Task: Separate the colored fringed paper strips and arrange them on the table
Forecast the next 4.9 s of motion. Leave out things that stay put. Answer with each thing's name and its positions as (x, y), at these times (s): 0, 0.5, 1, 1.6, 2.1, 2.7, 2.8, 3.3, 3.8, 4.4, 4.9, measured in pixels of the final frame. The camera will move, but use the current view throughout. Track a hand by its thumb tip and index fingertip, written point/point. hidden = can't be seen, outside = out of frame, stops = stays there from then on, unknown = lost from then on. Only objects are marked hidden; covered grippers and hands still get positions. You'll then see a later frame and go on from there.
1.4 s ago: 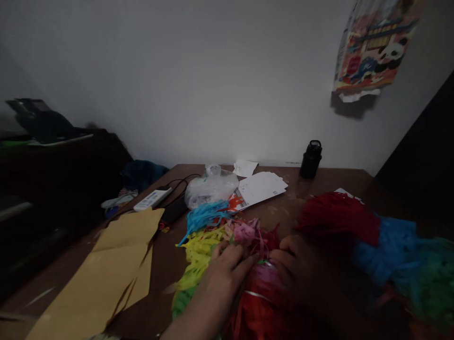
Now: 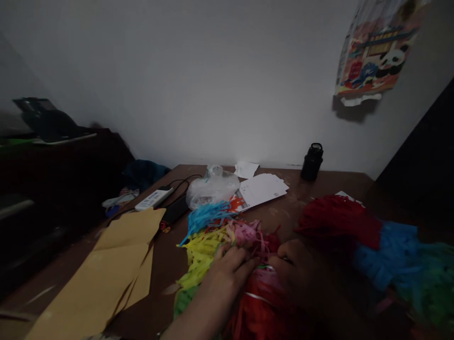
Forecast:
green fringed paper tassel: hidden (260, 264) (255, 268) (261, 263) (257, 261) (259, 260) (259, 258) (263, 266) (268, 273) (268, 269) (200, 244)
white string with needle: (270, 268) (273, 263) (281, 260) (276, 262) (271, 260) (271, 263) (270, 264) (276, 273) (278, 269) (281, 263) (356, 309)
left hand: (252, 274)/(264, 262) (247, 268)/(263, 263) (266, 267)/(268, 273) (258, 266)/(261, 272) (256, 269)/(261, 274) (255, 268)/(259, 272) (252, 264)/(256, 268) (256, 267)/(258, 275) (265, 271)/(263, 277) (264, 261)/(270, 258) (192, 219)/(190, 206)
right hand: (276, 263)/(269, 270) (284, 255)/(278, 261) (272, 264)/(267, 262) (267, 267)/(259, 263) (267, 268)/(260, 267) (265, 272)/(265, 272) (267, 270)/(268, 271) (273, 262)/(271, 271) (266, 275)/(261, 275) (296, 244)/(293, 256) (443, 237)/(431, 227)

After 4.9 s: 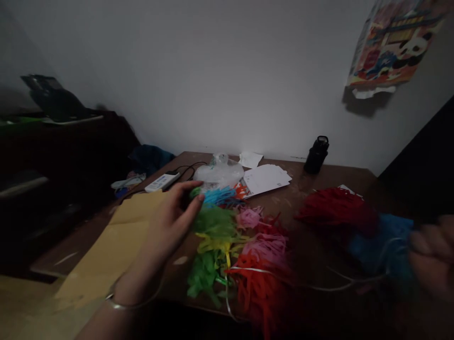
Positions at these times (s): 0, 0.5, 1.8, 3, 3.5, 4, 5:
green fringed paper tassel: (211, 219) (204, 288) outside (241, 336) (218, 331) (232, 334) (245, 331)
orange fringed paper tassel: (257, 288) (245, 305) (274, 321) (262, 321) (246, 312) (261, 307) (260, 333)
white string with needle: (348, 280) (229, 301) (279, 278) (271, 300) (331, 290) (287, 296) hidden
left hand: (204, 196)/(202, 186) (197, 305)/(205, 289) (273, 285)/(274, 275) (268, 286)/(261, 291) (241, 268)/(235, 273) (247, 272)/(245, 278) (250, 302)/(262, 297)
right hand: (435, 221)/(425, 213) (232, 272)/(232, 275) (282, 274)/(275, 275) (264, 292)/(270, 292) (382, 249)/(353, 248) (303, 305)/(299, 311) (258, 288)/(254, 298)

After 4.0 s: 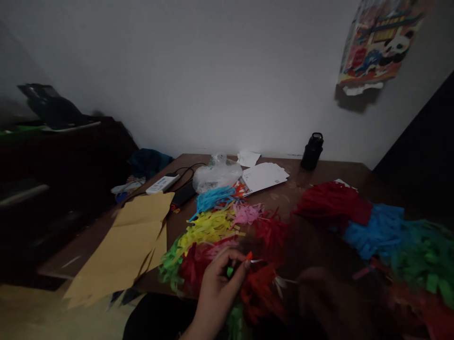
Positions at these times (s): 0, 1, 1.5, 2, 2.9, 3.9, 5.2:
green fringed paper tassel: (236, 316) (248, 314) (212, 309) (183, 308) (209, 299) (220, 308) (217, 313)
orange fringed paper tassel: (261, 291) (261, 313) (243, 294) (214, 286) (223, 274) (242, 306) hidden
blue fringed paper tassel: (215, 199) (215, 199) (215, 199) (215, 199) (242, 218) (250, 267) (251, 269)
white string with needle: (285, 280) hidden hidden (271, 239) hidden hidden (251, 255)
left hand: (247, 261)/(246, 267) (252, 288)/(262, 283) (227, 279)/(228, 286) (201, 269)/(200, 274) (211, 257)/(217, 250) (238, 250)/(234, 257) (242, 257)/(238, 269)
right hand: (299, 287)/(296, 293) (259, 275)/(255, 284) unknown

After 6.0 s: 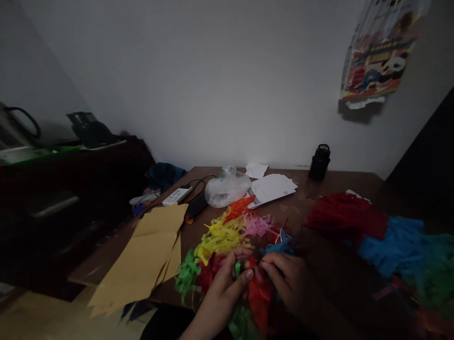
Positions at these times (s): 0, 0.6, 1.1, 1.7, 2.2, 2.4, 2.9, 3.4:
green fringed paper tassel: (241, 319) (232, 321) (243, 324) (242, 313) (241, 317) (248, 318) (246, 312) (252, 313)
orange fringed paper tassel: (260, 300) (255, 307) (261, 312) (271, 311) (270, 319) (271, 322) (271, 322) (270, 326)
left hand: (253, 268)/(252, 255) (255, 273)/(255, 278) (261, 279)/(265, 282) (248, 269)/(254, 270) (250, 271)/(260, 261) (252, 273)/(261, 261) (249, 271)/(251, 259) (253, 276)/(252, 270)
right hand: (266, 264)/(263, 279) (265, 271)/(266, 293) (259, 265)/(256, 270) (264, 268)/(258, 277) (261, 275)/(256, 286) stops

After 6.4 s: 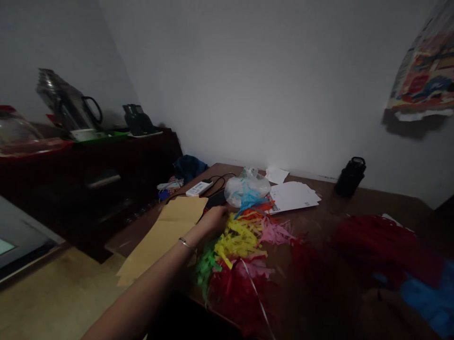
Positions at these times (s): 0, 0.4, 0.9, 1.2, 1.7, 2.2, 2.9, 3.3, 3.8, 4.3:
yellow fringed paper tassel: (239, 234) (233, 217) (300, 333) (298, 333) (292, 336) (295, 338) outside (309, 335) stops
pink fringed paper tassel: (275, 231) (275, 231) (275, 231) (275, 231) (275, 231) (275, 231) (275, 231) (282, 233) (308, 249) (299, 318)
white string with needle: hidden hidden hidden (320, 272) (313, 287) (305, 291) (338, 281) (340, 272) (330, 274) (319, 277)
left hand: (234, 213)/(231, 210) (225, 227)/(233, 227) (285, 311)/(297, 288) (296, 281)/(296, 287) (295, 291)/(294, 293) (294, 289)/(294, 295) (307, 335)/(318, 337) (281, 218)/(280, 225) (302, 252)/(299, 246) (301, 285)/(307, 280)

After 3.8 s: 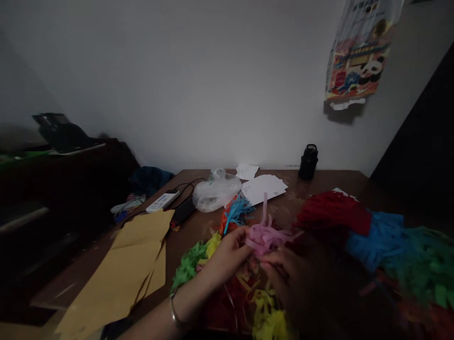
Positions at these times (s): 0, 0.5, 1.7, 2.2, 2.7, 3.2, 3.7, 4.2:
pink fringed paper tassel: (265, 238) (257, 304) (265, 305) (277, 314) (277, 314) (277, 314) (277, 314) hidden
red fringed paper tassel: (278, 239) (278, 239) (278, 239) (278, 239) (277, 236) (271, 284) (263, 310) (265, 318)
white string with needle: (285, 255) (275, 261) hidden hidden (331, 248) (309, 255) (286, 262) (274, 281)
green fringed paper tassel: (189, 264) (189, 264) (189, 264) (189, 264) (189, 264) (189, 264) (189, 264) (225, 231)
yellow fringed paper tassel: (213, 246) (213, 246) (213, 246) (213, 246) (213, 246) (213, 246) (213, 246) (246, 241)
left hand: (261, 243)/(260, 237) (260, 273)/(267, 266) (254, 289)/(266, 271) (273, 276)/(283, 274) (271, 243)/(271, 244) (244, 295)/(258, 296) (264, 280)/(266, 293) (264, 282)/(264, 280)
right hand: (268, 265)/(262, 269) (275, 263)/(263, 269) (269, 273)/(258, 275) (331, 252)/(321, 263) (326, 251)/(319, 258) (284, 267)/(281, 276) (287, 269)/(275, 266) (276, 283)/(276, 315)

